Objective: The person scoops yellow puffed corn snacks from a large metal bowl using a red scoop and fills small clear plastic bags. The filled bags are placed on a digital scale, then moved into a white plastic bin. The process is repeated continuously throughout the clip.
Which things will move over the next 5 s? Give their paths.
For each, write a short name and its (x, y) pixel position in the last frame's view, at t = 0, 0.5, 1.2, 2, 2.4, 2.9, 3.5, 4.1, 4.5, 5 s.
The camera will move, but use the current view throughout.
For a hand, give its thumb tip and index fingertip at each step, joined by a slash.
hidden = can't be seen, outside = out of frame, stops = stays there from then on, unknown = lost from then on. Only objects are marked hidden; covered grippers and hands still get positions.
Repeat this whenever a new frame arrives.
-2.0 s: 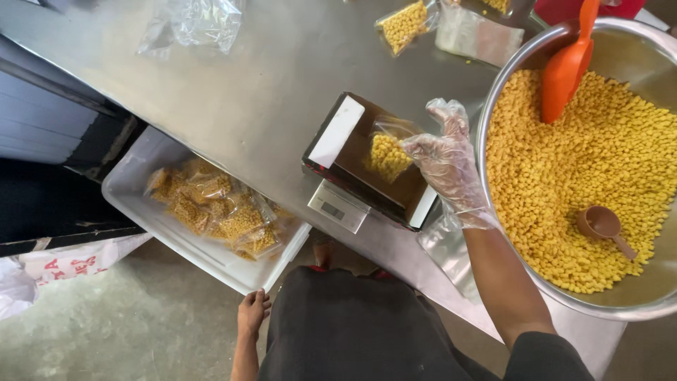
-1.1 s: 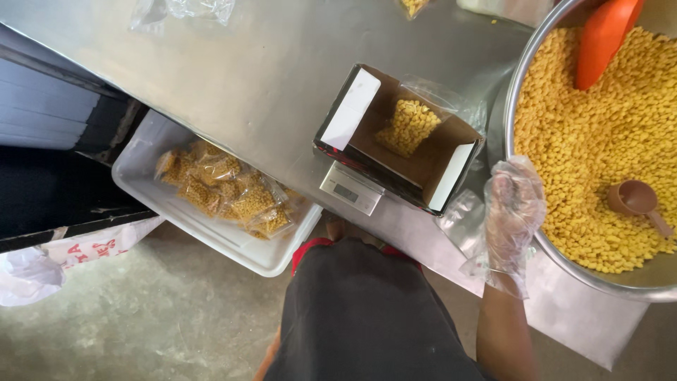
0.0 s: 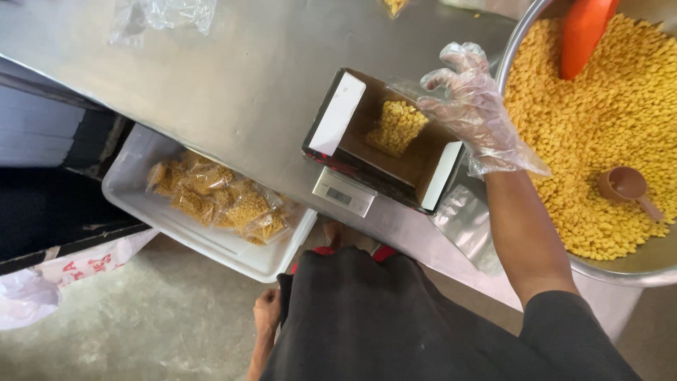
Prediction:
small clear zip bag of yellow snacks: (399, 124) (406, 128) (555, 245) (622, 274) (617, 276) (615, 281) (577, 290) (370, 272) (218, 232) hidden
left hand: (281, 278)/(280, 285) (268, 233)/(265, 229) (577, 221)/(576, 208) (626, 243)/(629, 234) (630, 259)/(634, 249) (652, 285)/(655, 277) (603, 331)/(560, 309) (385, 302)/(371, 300) (240, 245)/(226, 250) (475, 279)/(467, 260)
right hand: (414, 108)/(430, 87) (415, 114)/(421, 118) (581, 235)/(593, 230) (671, 255)/outside (640, 269)/(647, 260) (617, 282)/(636, 267) (566, 288)/(586, 287) (407, 289)/(414, 284) (405, 247)/(412, 244) (485, 306)/(484, 301)

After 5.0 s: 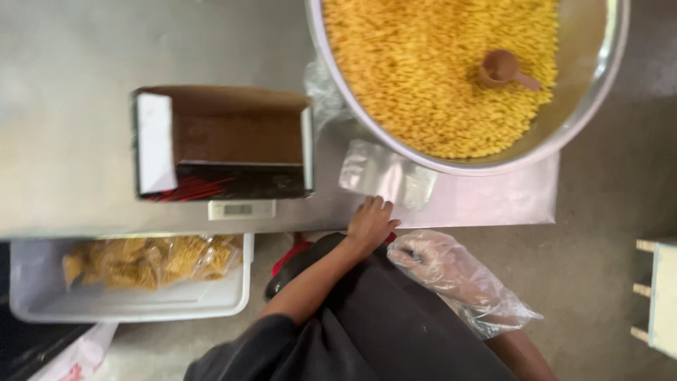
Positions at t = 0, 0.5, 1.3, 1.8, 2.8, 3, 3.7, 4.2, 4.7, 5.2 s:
small clear zip bag: (389, 176) (395, 185) (419, 201) (406, 198) (360, 234) (386, 222) (400, 224) (403, 210) (436, 70) (472, 43)
small brown measuring scoop: (500, 69) (500, 69) (500, 69) (500, 69) (500, 69) (500, 69) (489, 73) (462, 34) (468, 46) outside
left hand: (402, 221)/(390, 207) (416, 184)/(408, 190) (419, 241)/(406, 236) (406, 220)/(396, 224) (392, 276)/(422, 236) (421, 281)/(456, 239) (411, 245)/(381, 186) (413, 237)/(386, 178) (454, 86)/(446, 26) (478, 61)/outside
right hand: (391, 256)/(396, 249) (487, 220)/(483, 222) (425, 231)/(416, 234) (417, 233)/(417, 231) (379, 254)/(367, 247) (404, 274)/(389, 262) (523, 74)/(523, 82) (466, 38)/(469, 50) (498, 51)/(487, 58) (550, 17)/outside

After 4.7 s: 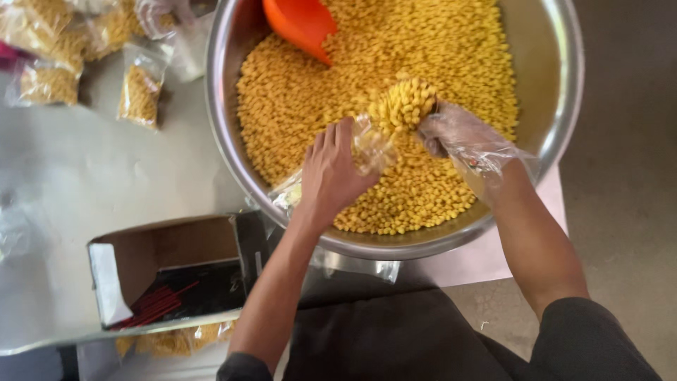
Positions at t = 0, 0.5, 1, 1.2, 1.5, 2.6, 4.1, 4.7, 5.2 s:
small clear zip bag: (344, 164) (385, 120) (348, 118) (336, 121) (373, 124) (408, 119) (403, 171) (420, 160) (472, 133)
small brown measuring scoop: (408, 104) (427, 57) (476, 102) (401, 141) (443, 89) (446, 45) hidden hidden hidden
left hand: (375, 168)/(348, 117) (406, 130)/(367, 76) (368, 129)/(314, 70) (356, 127)/(318, 70) (391, 138)/(357, 76) (427, 127)/(386, 65) (409, 150)/(395, 126) (428, 163)/(406, 139) (386, 169)/(362, 139)
right hand: (417, 122)/(413, 126) (440, 96)/(481, 31) (473, 103)/(483, 99) (407, 147)/(398, 143) (450, 109)/(447, 79) (472, 90)/(508, 29) (438, 127)/(422, 102) (468, 161)/(461, 117) (474, 137)/(475, 145)

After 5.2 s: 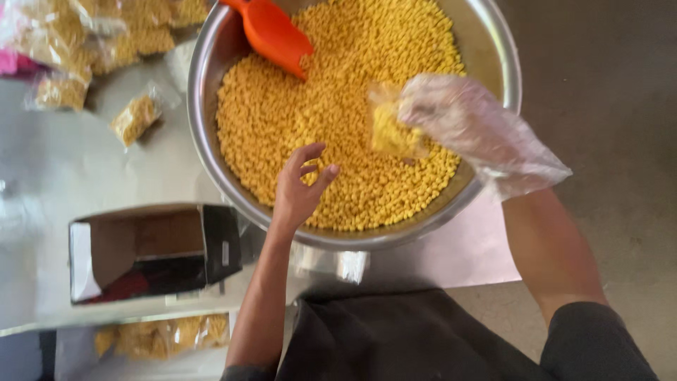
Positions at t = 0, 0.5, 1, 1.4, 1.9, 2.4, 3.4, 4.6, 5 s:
small clear zip bag: (396, 125) (375, 135) (382, 131) (383, 162) (387, 119) (92, 251) (138, 230) stops
left hand: (339, 166)/(321, 141) (332, 177)/(339, 183) (349, 198)/(349, 198) (328, 226)/(330, 219) (261, 348)/(260, 349) (196, 378)/(210, 379) (150, 366)/(191, 356) (190, 373)/(207, 376) (193, 375)/(209, 376)
right hand: (397, 128)/(399, 136) (427, 115)/(418, 117) (443, 114)/(441, 117) (422, 160)/(414, 143) (407, 108)/(397, 102) (87, 236)/(80, 235) (136, 212)/(143, 198) (128, 208)/(114, 192) (132, 211)/(116, 193)

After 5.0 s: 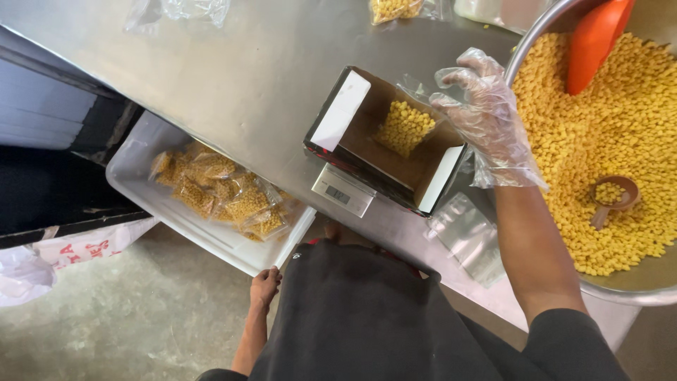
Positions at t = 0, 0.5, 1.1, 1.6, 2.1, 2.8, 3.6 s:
small clear zip bag: (406, 124) (406, 127) (421, 163) (504, 234) (540, 242) (647, 260) (631, 279)
left hand: (279, 257)/(283, 265) (275, 238)/(276, 245) (416, 169)/(412, 130) (522, 168)/(526, 177) (561, 205)/(548, 211) (637, 248)/(634, 244) (665, 278)/(660, 267)
right hand: (432, 107)/(445, 84) (421, 117)/(433, 115) (466, 165)/(469, 161) (545, 236)/(524, 217) (580, 255)/(559, 240) outside (669, 293)/outside

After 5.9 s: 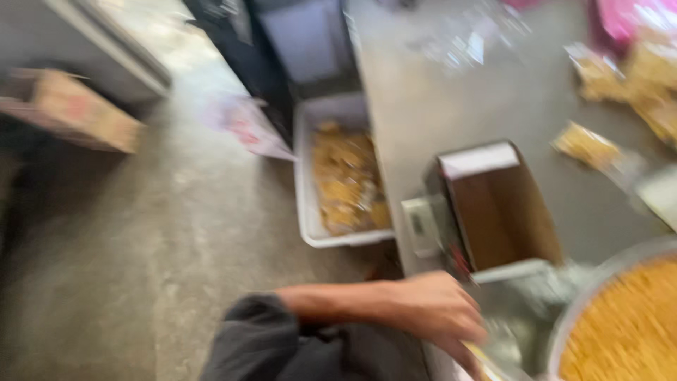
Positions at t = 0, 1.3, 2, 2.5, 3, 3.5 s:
small clear empty zip bag: hidden (485, 380) outside (444, 377) (469, 380) outside
left hand: (460, 372)/(453, 334) outside outside outside outside outside
right hand: (531, 340)/(543, 325) outside outside outside outside (492, 344)/(487, 325)

